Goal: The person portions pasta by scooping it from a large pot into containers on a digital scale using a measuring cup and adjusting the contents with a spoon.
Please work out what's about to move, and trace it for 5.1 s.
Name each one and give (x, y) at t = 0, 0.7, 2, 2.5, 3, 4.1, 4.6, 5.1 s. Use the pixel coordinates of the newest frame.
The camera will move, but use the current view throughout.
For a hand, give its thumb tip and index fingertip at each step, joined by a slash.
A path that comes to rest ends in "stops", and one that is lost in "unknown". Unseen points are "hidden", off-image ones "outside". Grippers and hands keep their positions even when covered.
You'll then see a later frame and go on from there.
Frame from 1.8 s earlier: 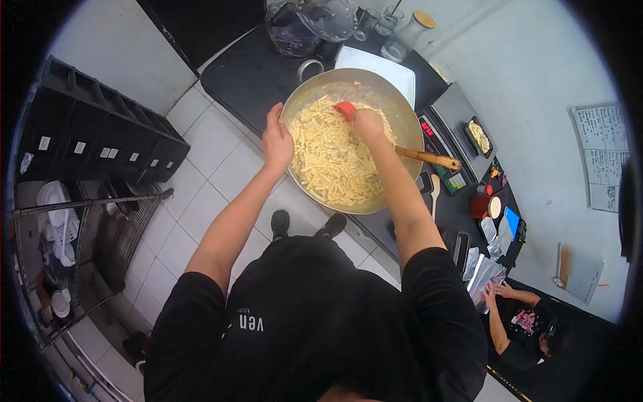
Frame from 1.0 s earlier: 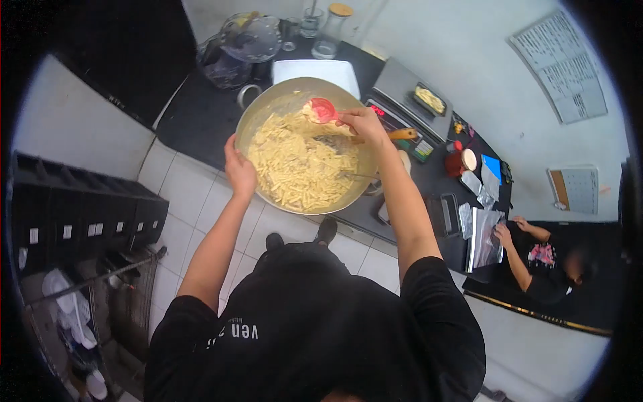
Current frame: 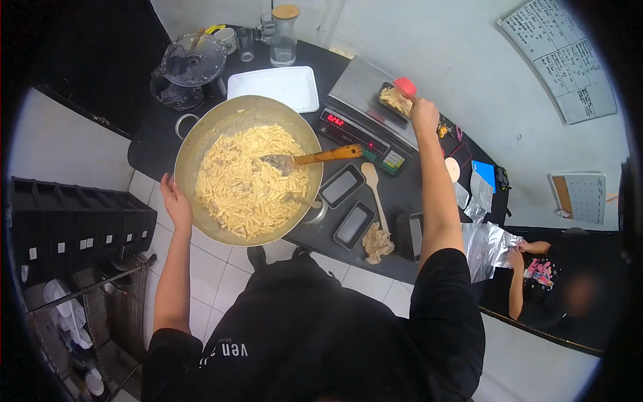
red measuring cup: (405, 88) (418, 87) (251, 135) (396, 86) (414, 93) (255, 122) (240, 146) (254, 136)
right hand: (416, 102)/(411, 98) (425, 102)/(423, 99) (268, 138)/(269, 135) (413, 100)/(412, 94) (424, 107)/(420, 102) (276, 128)/(272, 124) (253, 147)/(250, 144) (271, 140)/(270, 133)

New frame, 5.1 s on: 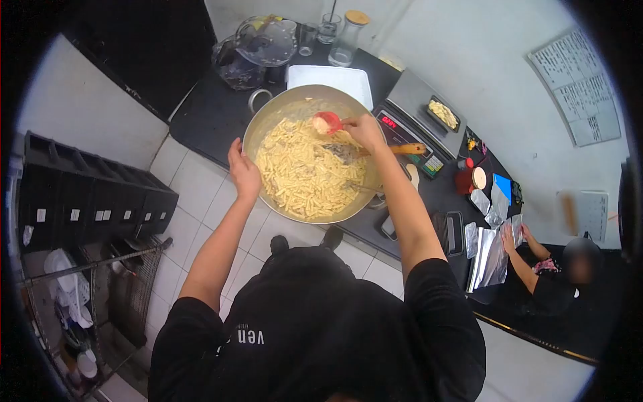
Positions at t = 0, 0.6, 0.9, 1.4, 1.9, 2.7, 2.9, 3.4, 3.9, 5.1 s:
red measuring cup: (328, 123) (385, 101) (468, 99) (461, 108) (459, 112) (465, 111) (463, 110) (460, 111) (443, 85) (300, 135)
right hand: (345, 128)/(343, 123) (413, 116)/(407, 114) (479, 115)/(476, 112) (470, 122)/(466, 115) (467, 123)/(467, 119) (474, 125)/(475, 122) (471, 124)/(471, 120) (467, 128)/(465, 119) (460, 106)/(457, 101) (318, 133)/(312, 130)

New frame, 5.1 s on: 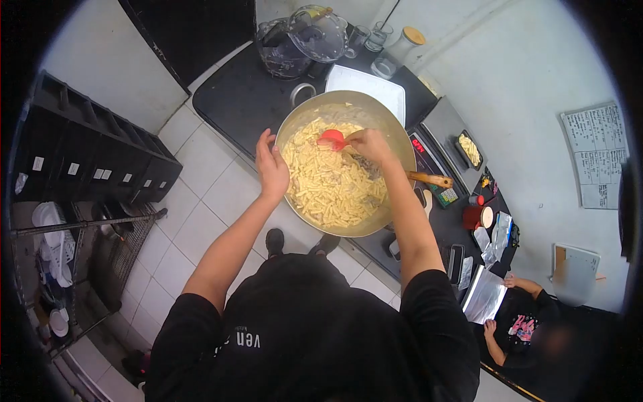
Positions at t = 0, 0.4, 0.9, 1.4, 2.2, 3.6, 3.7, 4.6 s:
red measuring cup: (333, 140) (332, 149) (394, 132) (487, 146) (500, 142) (355, 194) stops
right hand: (354, 142)/(348, 139) (351, 152)/(350, 147) (419, 147)/(417, 143) (494, 159)/(494, 154) (504, 162)/(503, 159) (454, 231)/(453, 227) (444, 223)/(443, 219) (397, 210)/(396, 210)

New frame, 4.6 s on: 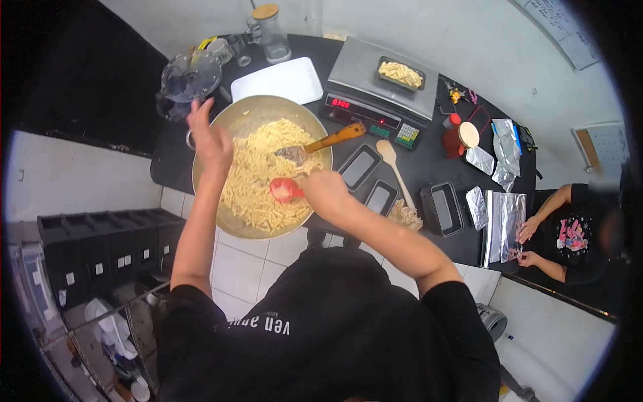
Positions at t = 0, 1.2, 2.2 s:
black rectangular container of pasta: (401, 74) (409, 77) (468, 248)
metal spoon: hidden (440, 243) (505, 262)
left hand: (218, 125)/(211, 101) (394, 84)/(398, 64) (456, 248)/(470, 234)
right hand: (309, 191)/(312, 189) (439, 267)/(432, 261) (502, 282)/(500, 276)

